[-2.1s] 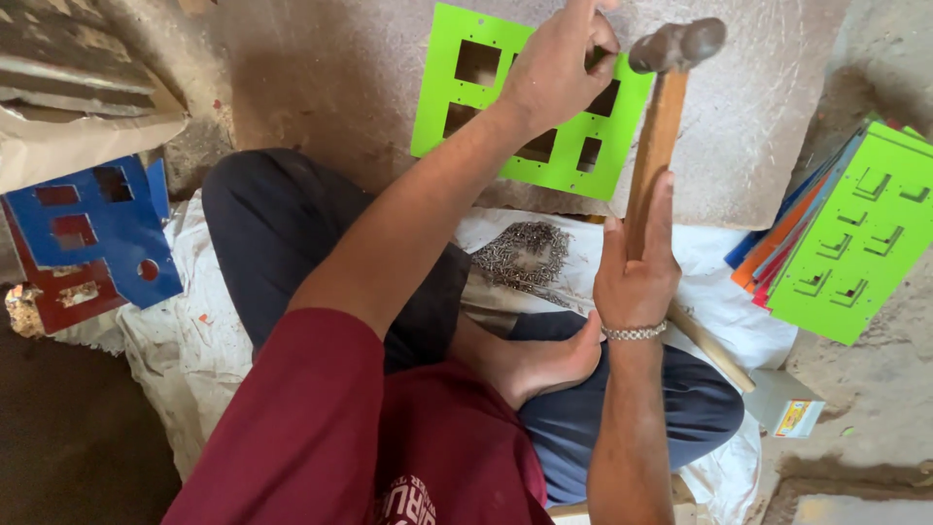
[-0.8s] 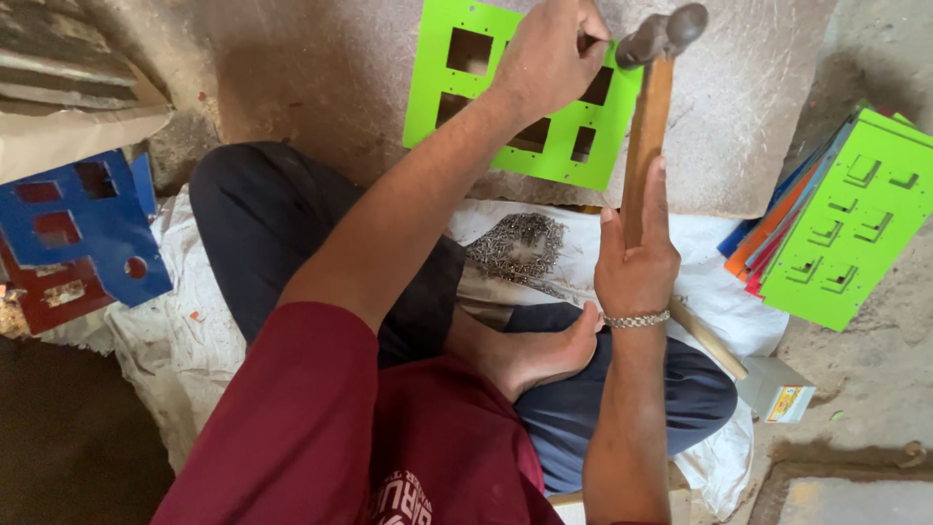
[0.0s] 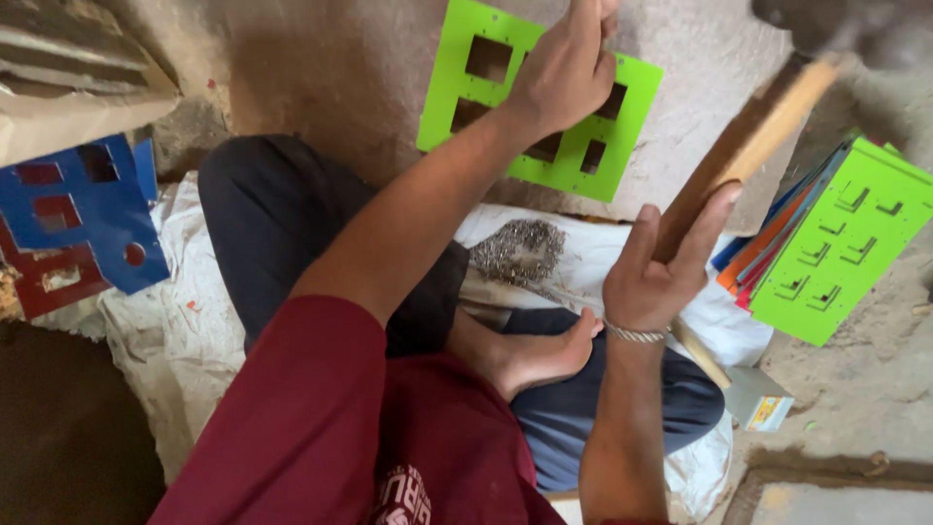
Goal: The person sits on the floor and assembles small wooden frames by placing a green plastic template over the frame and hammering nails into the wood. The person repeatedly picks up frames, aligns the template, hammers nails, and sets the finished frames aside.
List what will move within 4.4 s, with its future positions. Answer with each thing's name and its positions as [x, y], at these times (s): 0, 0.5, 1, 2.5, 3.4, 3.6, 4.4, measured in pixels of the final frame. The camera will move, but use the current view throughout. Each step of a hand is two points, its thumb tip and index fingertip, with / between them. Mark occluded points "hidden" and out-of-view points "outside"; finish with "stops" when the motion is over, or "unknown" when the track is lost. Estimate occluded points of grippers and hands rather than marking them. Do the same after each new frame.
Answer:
ball-peen hammer with wooden handle: [761, 124] [671, 236] [649, 240] [670, 221] [527, 50] [527, 51] [792, 199]
wooden frame with green plate nailed on: [536, 102] [529, 109] [529, 109] [529, 109] [509, 83] stops
left hand: [604, 54]/[605, 10] [612, 38]/[614, 24] [502, 284]/[508, 272] outside outside outside outside
right hand: [644, 211]/[720, 184] [615, 284]/[675, 256] [616, 283]/[656, 252] [612, 268]/[679, 237] [504, 164]/[538, 96] [509, 168]/[543, 98] [646, 186]/[722, 156]

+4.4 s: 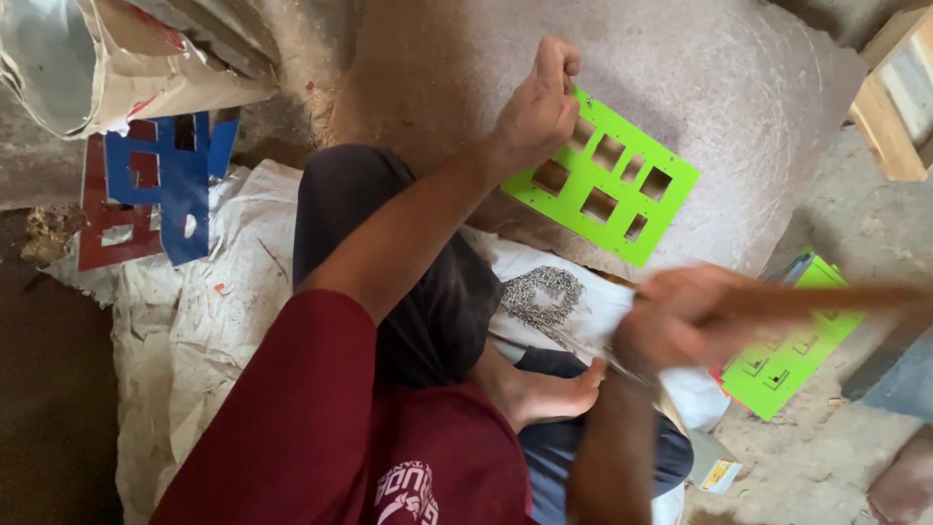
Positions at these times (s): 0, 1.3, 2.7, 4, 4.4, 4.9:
ball-peen hammer with wooden handle: [831, 300] [686, 331] [675, 336] [663, 328] [649, 320] [661, 333]
wooden frame with green plate nailed on: [601, 175] [612, 180] [620, 212] [562, 181] stops
left hand: [561, 95]/[570, 62] [581, 275]/[623, 180] [627, 256]/[655, 195] [540, 324]/[539, 307] [523, 356]/[514, 336] [523, 347]/[515, 333]
right hand: [720, 274]/[782, 263] [646, 362]/[689, 340] [630, 360]/[682, 341] [637, 344]/[668, 325] [624, 340]/[652, 320] [632, 353]/[662, 329]

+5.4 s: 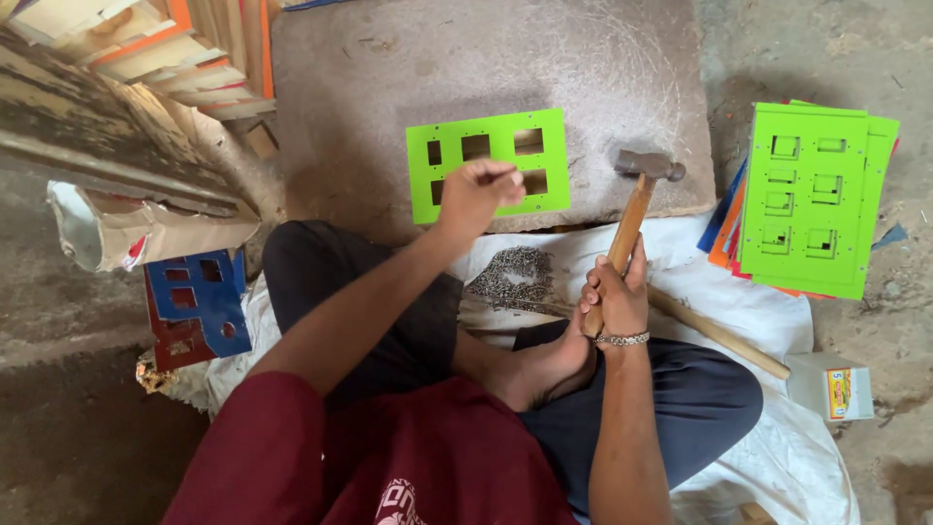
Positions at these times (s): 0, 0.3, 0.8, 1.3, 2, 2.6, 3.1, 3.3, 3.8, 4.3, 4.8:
ball-peen hammer with wooden handle: [627, 233] [629, 221] [636, 214] [607, 187] [563, 142] [561, 146] [575, 151] [588, 127] [587, 198] [635, 238] [628, 225]
left hand: [515, 179]/[517, 174] [513, 115]/[527, 103] [530, 109]/[533, 103] [530, 116]/[535, 112] [526, 117]/[509, 92] [527, 119]/[509, 95] [518, 115]/[510, 94] [518, 118]/[512, 97] [516, 117]/[511, 95] [517, 299]/[526, 281] [523, 278]/[524, 274]
right hand: [600, 261]/[636, 231] [602, 254]/[638, 226] [612, 249]/[638, 219] [581, 243]/[613, 198] [555, 208]/[576, 161] [549, 207]/[568, 160] [569, 203]/[591, 166] [566, 201]/[593, 159] [567, 253]/[609, 204] [605, 263]/[644, 234] [607, 252]/[641, 221]

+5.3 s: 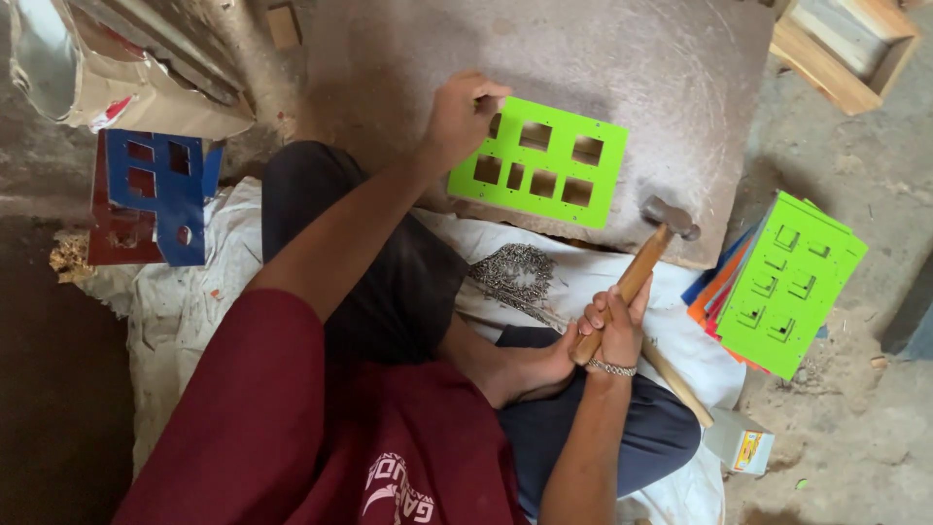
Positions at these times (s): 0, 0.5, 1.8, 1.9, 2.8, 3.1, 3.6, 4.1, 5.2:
ball-peen hammer with wooden handle: [637, 274] [637, 237] [533, 138] [541, 134] [621, 271] [626, 283] [623, 275] [635, 258] [670, 240]
wooden frame with green plate nailed on: [539, 160] [539, 160] [535, 150] [532, 155] [527, 178] [542, 186] [599, 118] hidden hidden
open wooden box frame: [843, 41] [843, 41] [843, 41] [843, 41] [843, 41] [843, 41] [843, 41] [843, 41] [807, 72]
left hand: [495, 96]/[509, 90] [503, 104]/[515, 97] [495, 93]/[482, 39] [493, 86]/[478, 33] [475, 167]/[488, 161] [467, 215]/[483, 214] [512, 201]/[548, 191] outside [854, 53]/[896, 25]
right hand: [612, 294]/[648, 271] [578, 286]/[638, 258] [517, 205]/[542, 154] [526, 199]/[557, 148] [580, 303]/[635, 273] [602, 303]/[640, 278] [597, 298]/[634, 276] [610, 281]/[642, 263] [651, 262]/[672, 247]

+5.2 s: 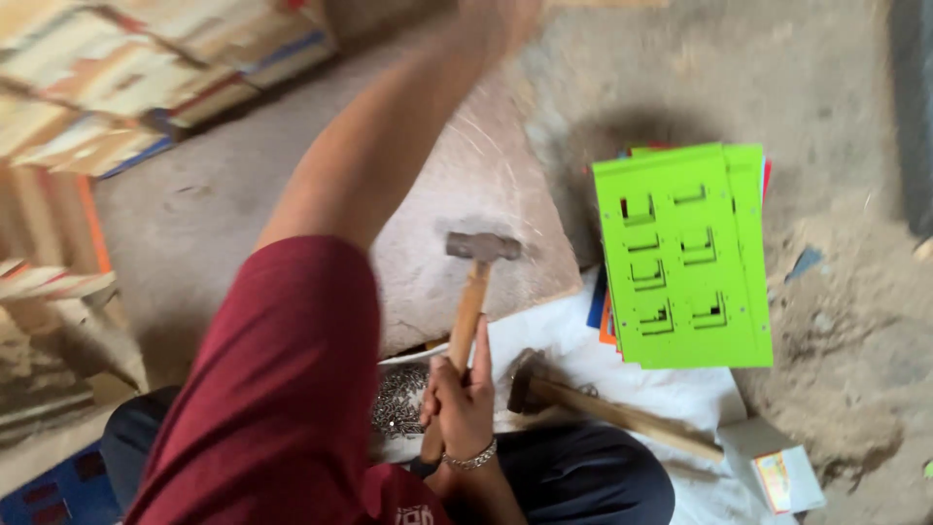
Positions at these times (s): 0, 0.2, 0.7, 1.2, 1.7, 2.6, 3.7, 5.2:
ball-peen hammer with wooden handle: [466, 321] [467, 333] [438, 351] [446, 376] [366, 345] [271, 445] [453, 356] [463, 355]
open wooden box frame: [495, 89] [485, 104] [306, 270] [259, 309] [268, 303] [332, 242] [287, 307] [283, 337]
green plastic template with cutouts: [674, 260] [674, 260] [674, 260] [674, 260] [674, 260] [674, 260] [674, 260] [292, 311]
left hand: [532, 43]/outside [434, 170]/[437, 133] [260, 267]/[237, 241] [238, 320]/[225, 285] [235, 318]/[234, 290] [284, 294]/[245, 274] [224, 286]/[218, 287] [292, 367]/[294, 358]
right hand: [444, 362]/[484, 320] [439, 369]/[485, 326] [409, 382]/[454, 336] [413, 395]/[450, 352] [305, 447]/[338, 431] [265, 516]/[240, 483] [428, 398]/[464, 343] [439, 398]/[460, 365]

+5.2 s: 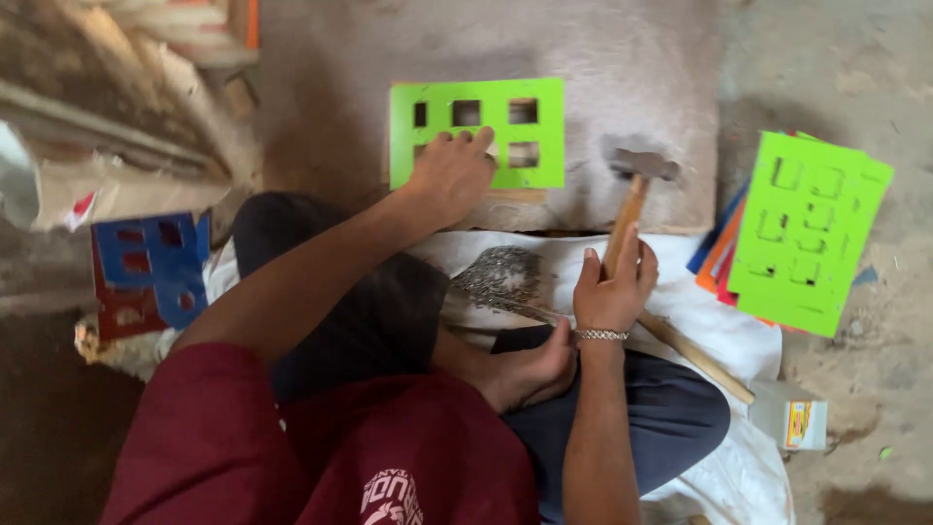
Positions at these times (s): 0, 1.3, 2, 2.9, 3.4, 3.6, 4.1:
open wooden box frame: [478, 149] [472, 128] [475, 144] [465, 149] hidden hidden hidden
left hand: [477, 179]/[477, 174] [403, 78]/[405, 64] [394, 123]/[394, 123] [493, 303]/[495, 301] [488, 90]/[492, 85] [508, 78]/[511, 70] [508, 86]/[517, 80]
right hand: [590, 253]/[636, 225] [509, 188]/[511, 147] [539, 181]/[548, 154] [578, 291]/[619, 271] [527, 208]/[535, 181] [505, 192]/[509, 159] [502, 189]/[507, 162]

